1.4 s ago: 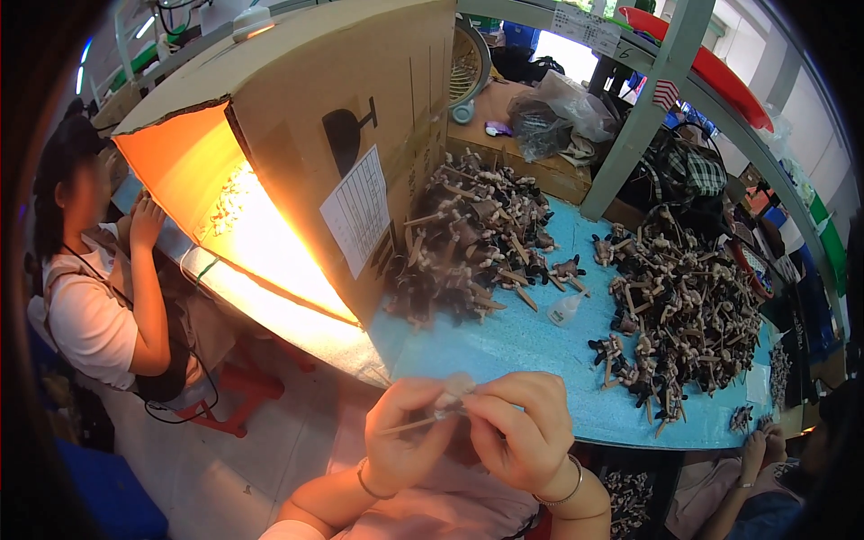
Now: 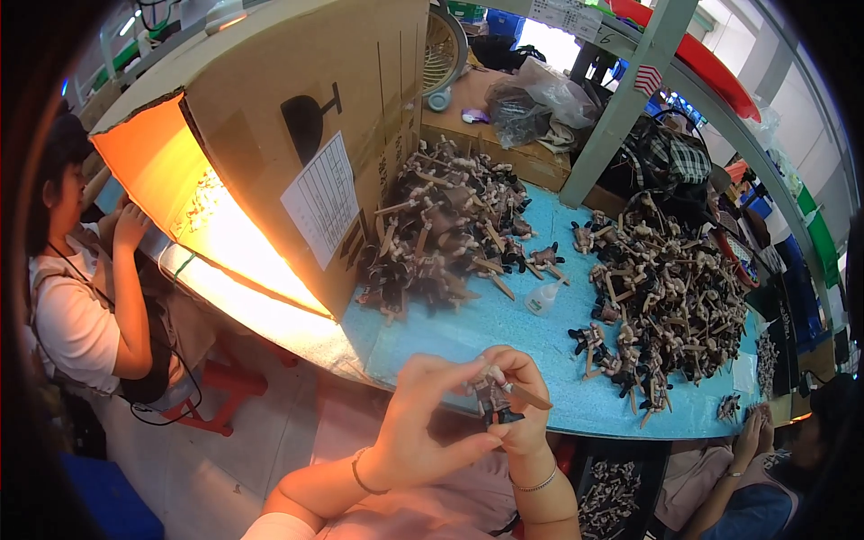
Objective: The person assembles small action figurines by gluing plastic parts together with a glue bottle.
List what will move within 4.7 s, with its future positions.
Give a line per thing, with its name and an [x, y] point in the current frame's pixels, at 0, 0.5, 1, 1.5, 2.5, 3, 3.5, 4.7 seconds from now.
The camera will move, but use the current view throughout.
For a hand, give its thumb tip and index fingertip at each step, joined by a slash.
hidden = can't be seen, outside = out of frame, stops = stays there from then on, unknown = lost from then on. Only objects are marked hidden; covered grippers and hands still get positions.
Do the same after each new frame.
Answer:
small action figurine with tan sword: [494, 397] [500, 390] [496, 388] [502, 415] hidden hidden hidden hidden
small white glue bottle: [543, 298] [543, 298] [543, 298] [543, 298] [543, 299] [584, 303] [591, 305] [590, 309]
small brown and black action figurine: hidden hidden hidden hidden hidden [489, 329] [476, 340] [473, 338]
left hand: [497, 445]/[477, 364] [493, 439]/[466, 337] [480, 422]/[465, 332] [485, 444]/[494, 377] [488, 323]/[480, 314] [487, 321]/[480, 317] [476, 375]/[483, 365] [474, 358]/[455, 342]
right hand: [492, 437]/[494, 363] [480, 423]/[497, 349] [495, 412]/[498, 365] [506, 447]/[518, 402] [537, 313]/[550, 296] [575, 308]/[576, 298] [590, 306]/[579, 301] [598, 309]/[581, 306]

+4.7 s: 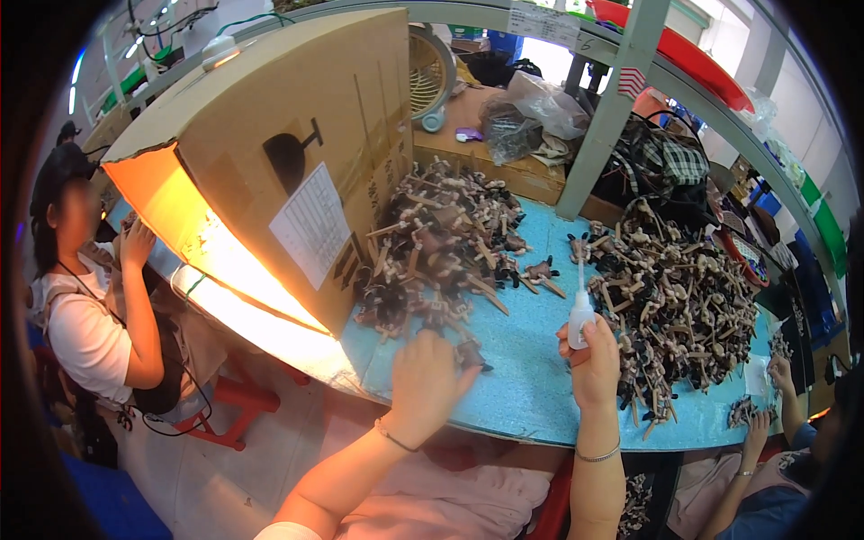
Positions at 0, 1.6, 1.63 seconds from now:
small white glue bottle: [581, 321] [563, 388] [573, 391]
small brown and black action figurine: [467, 354] [420, 381] [420, 381]
left hand: [470, 372]/[449, 357] [418, 386]/[404, 374] [418, 385]/[403, 376]
right hand: [591, 320]/[575, 318] [561, 402]/[564, 378] [572, 409]/[576, 380]

